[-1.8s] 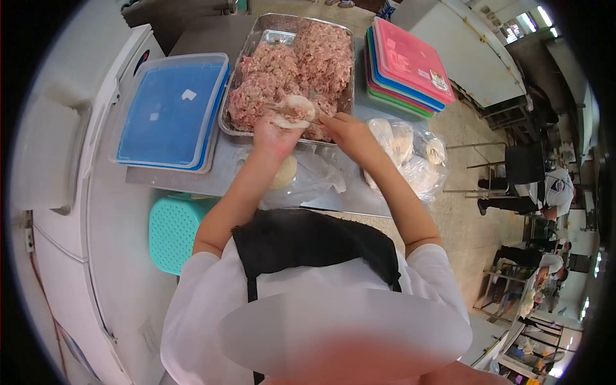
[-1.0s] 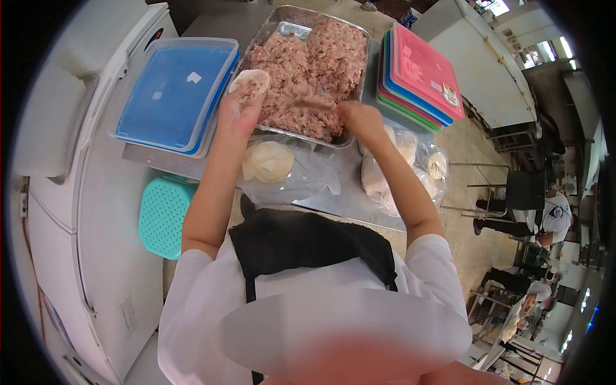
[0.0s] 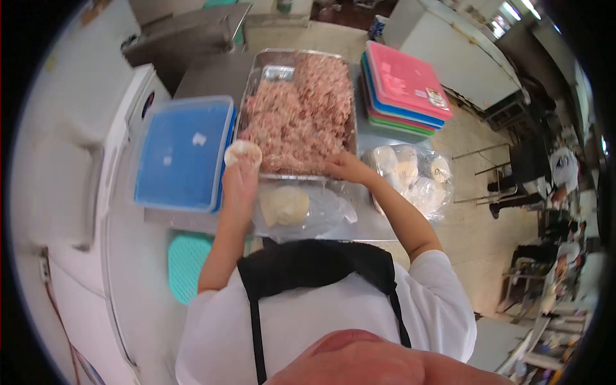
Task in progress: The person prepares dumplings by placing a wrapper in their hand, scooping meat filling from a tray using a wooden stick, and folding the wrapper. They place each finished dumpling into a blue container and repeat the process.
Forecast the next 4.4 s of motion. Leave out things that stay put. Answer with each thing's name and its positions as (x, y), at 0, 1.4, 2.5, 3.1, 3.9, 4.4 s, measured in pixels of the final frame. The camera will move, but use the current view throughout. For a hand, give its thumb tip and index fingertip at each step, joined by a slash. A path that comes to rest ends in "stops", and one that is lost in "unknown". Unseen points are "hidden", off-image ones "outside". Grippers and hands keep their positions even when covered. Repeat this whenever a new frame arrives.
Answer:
wooden stick: (313, 162) (341, 147) (333, 149) (341, 153) (335, 151) (340, 156)
dumpling (round wrapper with meat filling): (244, 156) (301, 137) (290, 154) (300, 148) (301, 149) (313, 153)
left hand: (249, 158)/(253, 152) (313, 148)/(305, 111) (306, 164)/(296, 144) (309, 164)/(305, 143) (316, 157)/(306, 147) (325, 164)/(326, 142)
right hand: (322, 164)/(330, 173) (366, 159)/(355, 153) (358, 158)/(351, 148) (364, 164)/(357, 152) (352, 163)/(344, 150) (366, 163)/(358, 152)

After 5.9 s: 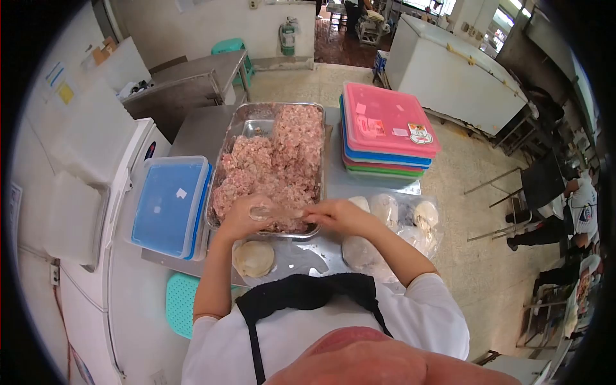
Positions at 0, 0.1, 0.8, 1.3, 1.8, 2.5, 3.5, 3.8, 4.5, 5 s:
wooden stick: (284, 213) (295, 201) (306, 192) (280, 205) (279, 213) (281, 219) (281, 215) (281, 219) (271, 223) (264, 193)
dumpling (round wrapper with meat filling): (259, 211) (255, 207) (243, 197) (250, 206) (246, 213) (173, 181) (201, 164) stops
dumpling (round wrapper with meat filling): hidden hidden hidden hidden hidden hidden hidden (254, 261) (240, 244) (240, 203)
left hand: (272, 223)/(270, 205) (268, 219)/(265, 202) (261, 208)/(252, 184) (266, 217)/(260, 204) (262, 227)/(255, 210) (171, 191)/(166, 175) (190, 181)/(190, 161) (250, 265)/(254, 251) (233, 235)/(241, 234) (231, 196)/(241, 191)
right hand: (312, 221)/(304, 212) (322, 209)/(318, 196) (334, 203)/(331, 196) (314, 216)/(310, 202) (312, 221)/(308, 209) (285, 234)/(282, 228) (300, 224)/(307, 221) (286, 221)/(299, 221) (278, 225)/(289, 224) (279, 204)/(273, 212)

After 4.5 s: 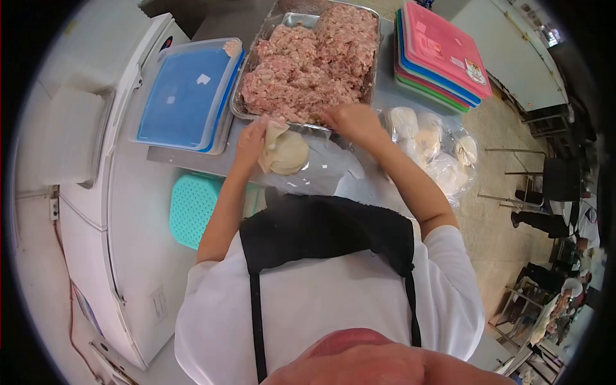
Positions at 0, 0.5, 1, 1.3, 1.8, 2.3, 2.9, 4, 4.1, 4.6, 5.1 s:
wooden stick: (316, 113) (318, 75) (308, 86) (304, 90) (301, 93) (333, 90) (327, 107) (302, 84) (277, 88) (316, 98) (318, 86)
dumpling (round wrapper with meat filling): (274, 133) (283, 85) (275, 81) (284, 88) (276, 86) (280, 79) (304, 100) (261, 84) (248, 84) (206, 57) (228, 47)
left hand: (268, 121)/(277, 122) (275, 75)/(284, 73) (245, 55)/(278, 55) (269, 65)/(287, 62) (244, 67)/(272, 61) (266, 68)/(284, 56) (310, 118)/(315, 95) (267, 101)/(271, 75) (257, 102)/(266, 72) (205, 67)/(206, 49) (226, 52)/(221, 22)
right hand: (325, 115)/(335, 118) (336, 89)/(324, 99) (328, 115)/(332, 105) (325, 117)/(329, 108) (329, 120)/(330, 110) (358, 102)/(353, 97) (363, 119)/(357, 109) (339, 104)/(338, 93) (312, 113)/(316, 97) (328, 116)/(332, 110) (329, 113)/(329, 116)

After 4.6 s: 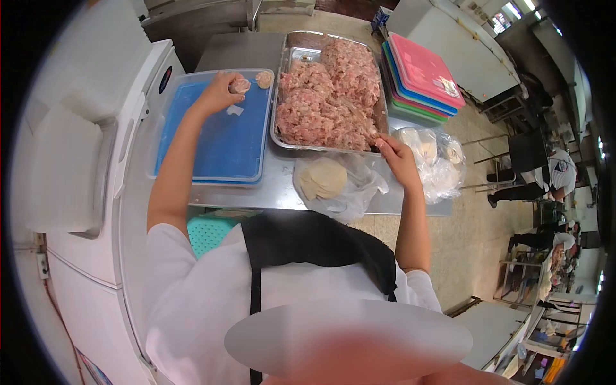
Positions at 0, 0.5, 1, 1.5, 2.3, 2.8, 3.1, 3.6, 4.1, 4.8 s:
wooden stick: (364, 127) (368, 117) (364, 136) (370, 139) (350, 107) (354, 117) (373, 113) (366, 138) (367, 132) (361, 106)
dumpling (round wrapper with meat filling): (240, 86) (252, 78) stops
dumpling (round wrapper with meat filling): hidden hidden hidden (330, 163) (329, 103) (318, 107) (329, 99) (346, 130) (329, 119) (317, 104)
left hand: (242, 97)/(241, 78) (252, 84)/(248, 52) (330, 153)/(333, 135) (333, 162)/(328, 162) (305, 86)/(327, 83) (293, 82)/(319, 87) (321, 87)/(328, 79) (356, 147)/(362, 125) (344, 132)/(332, 112) (334, 120)/(325, 100)
right hand: (379, 141)/(375, 136) (383, 139)/(376, 142) (375, 135)/(382, 137) (382, 137)/(383, 138) (364, 124)/(360, 117) (382, 137)/(378, 124) (390, 131)/(384, 122) (392, 151)/(383, 144) (389, 136)/(385, 129) (394, 121)/(391, 111)

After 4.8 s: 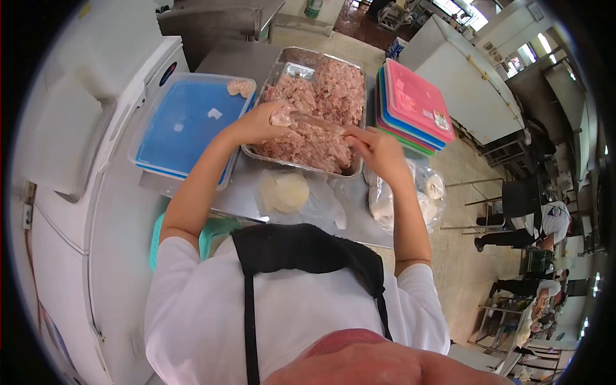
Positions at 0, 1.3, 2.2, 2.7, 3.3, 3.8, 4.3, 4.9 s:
wooden stick: (320, 122) (336, 151) (344, 160) (320, 164) (322, 164) (318, 149) (320, 142) (343, 150)
dumpling (round wrapper with meat filling): (282, 117) (229, 84) (223, 85) stops
dumpling (round wrapper with meat filling): hidden hidden (293, 177) (271, 150) (269, 134) (286, 131) (296, 123) (313, 136)
left hand: (291, 134)/(290, 113) (234, 101)/(235, 74) (286, 170)/(286, 170) (264, 141)/(268, 137) (265, 126)/(269, 120) (257, 112)/(283, 105) (275, 107)/(301, 108) (326, 152)/(325, 131)
right hand: (352, 140)/(352, 130) (358, 158)/(362, 160) (355, 164)/(362, 166) (339, 166)/(342, 170) (343, 170)/(340, 170) (334, 162)/(334, 151) (348, 157)/(349, 149) (362, 160)/(352, 161)

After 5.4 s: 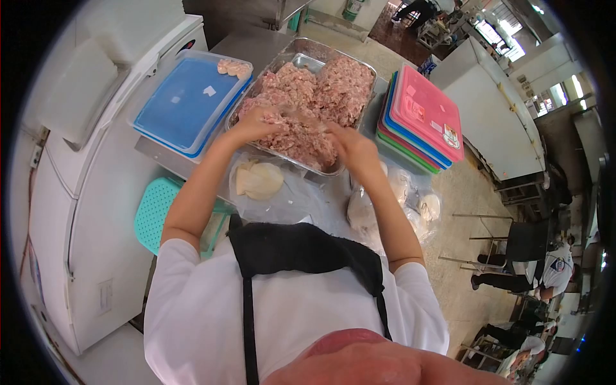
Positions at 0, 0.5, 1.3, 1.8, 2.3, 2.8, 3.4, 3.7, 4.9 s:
wooden stick: (308, 121) (315, 122) (266, 97) (313, 137) (320, 153) (320, 159) (325, 154) (304, 150) (315, 107)
dumpling (round wrapper with meat filling): (275, 116) (274, 113) (245, 79) (211, 64) stops
dumpling (round wrapper with meat filling): hidden hidden hidden hidden hidden (263, 179) (257, 154) (247, 119) (269, 97)
left hand: (283, 130)/(279, 114) (280, 129)/(287, 102) (244, 93)/(252, 74) (210, 70)/(213, 47) (204, 68)/(208, 46) (256, 173)/(260, 165) (247, 144)/(255, 143) (240, 108)/(250, 103) (267, 93)/(283, 78)
right hand: (330, 139)/(329, 129) (335, 147)/(336, 134) (277, 123)/(284, 114) (318, 152)/(325, 148) (341, 165)/(351, 169) (341, 160)/(352, 165) (338, 159)/(348, 165) (317, 157)/(319, 161) (331, 135)/(327, 134)

